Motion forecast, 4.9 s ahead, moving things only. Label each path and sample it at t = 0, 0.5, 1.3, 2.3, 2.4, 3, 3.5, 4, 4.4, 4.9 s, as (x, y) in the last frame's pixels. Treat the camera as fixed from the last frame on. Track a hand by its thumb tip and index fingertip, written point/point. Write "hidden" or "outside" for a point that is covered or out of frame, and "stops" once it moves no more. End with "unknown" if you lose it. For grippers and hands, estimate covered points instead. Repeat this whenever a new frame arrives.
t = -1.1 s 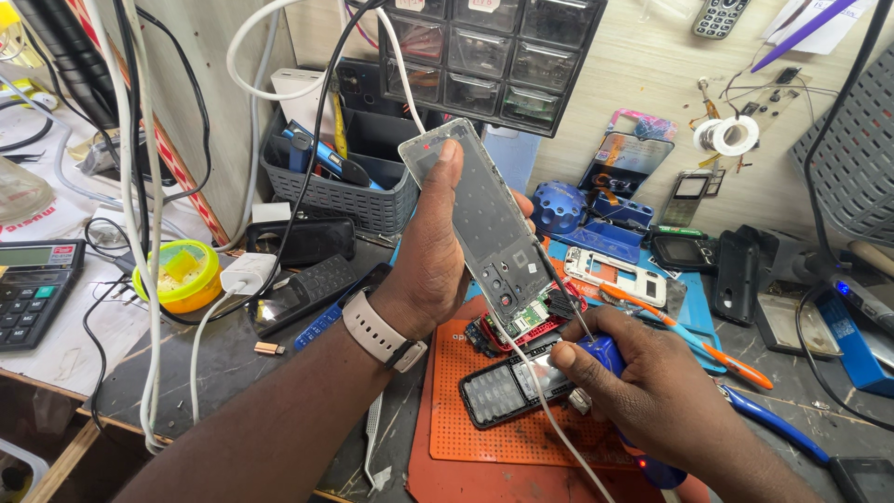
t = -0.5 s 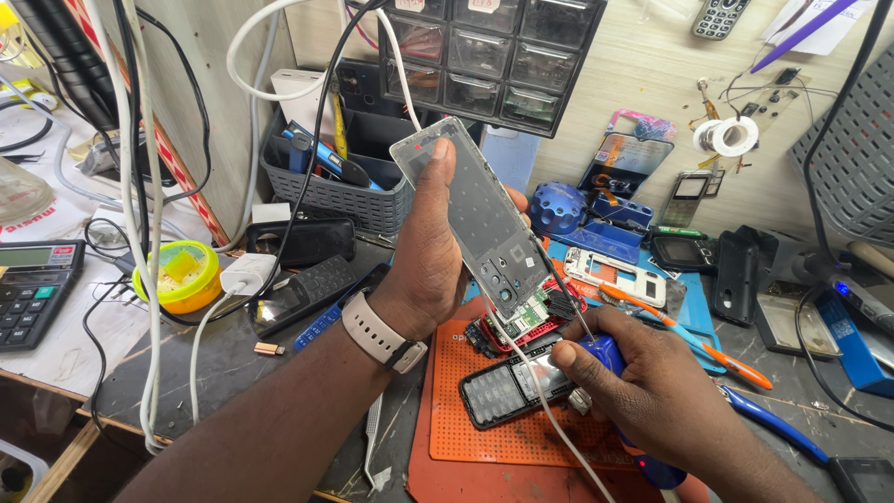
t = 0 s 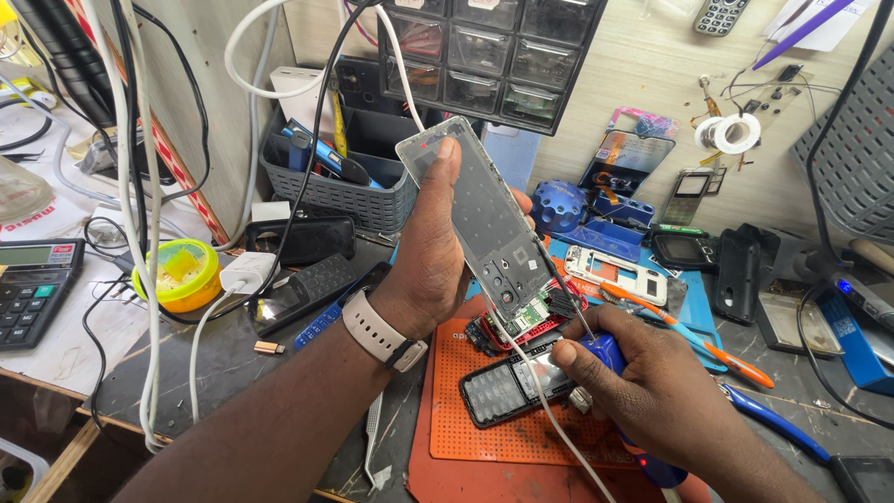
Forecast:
left hand: (436, 146)/(515, 196) (439, 147)/(514, 193) (442, 148)/(518, 195) (437, 144)/(512, 192) (437, 143)/(511, 190) (436, 135)/(505, 170) (433, 125)/(505, 171) (421, 125)/(492, 166) (433, 134)/(505, 173) (437, 134)/(509, 177)

